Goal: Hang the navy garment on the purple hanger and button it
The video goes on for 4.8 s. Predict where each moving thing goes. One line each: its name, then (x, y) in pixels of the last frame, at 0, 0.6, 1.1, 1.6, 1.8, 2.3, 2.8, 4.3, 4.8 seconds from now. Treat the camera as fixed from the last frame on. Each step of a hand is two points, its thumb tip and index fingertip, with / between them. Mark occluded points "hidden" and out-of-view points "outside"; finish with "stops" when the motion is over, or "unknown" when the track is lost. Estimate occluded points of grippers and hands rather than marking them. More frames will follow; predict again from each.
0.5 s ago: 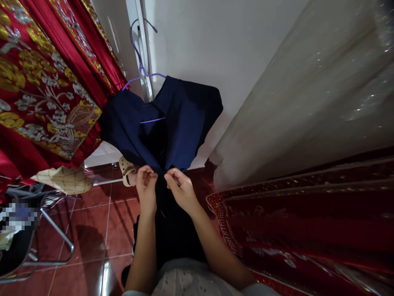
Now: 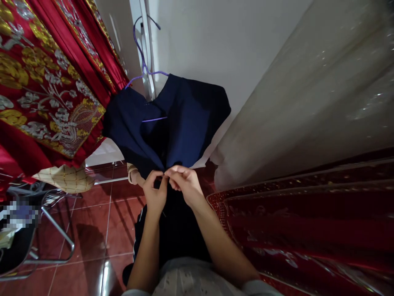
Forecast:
navy garment: (169, 140) (161, 137) (168, 139) (157, 145) (167, 150) (163, 166) (161, 155) (178, 140) (170, 134)
left hand: (165, 176)/(165, 179) (171, 159)/(173, 156) (161, 104)/(156, 108) unknown
right hand: (166, 169)/(166, 175) (161, 92)/(163, 104) (158, 109)/(165, 116) (164, 144)/(167, 147) (163, 158)/(166, 161) (147, 142)/(153, 146) (169, 112)/(176, 113) unknown

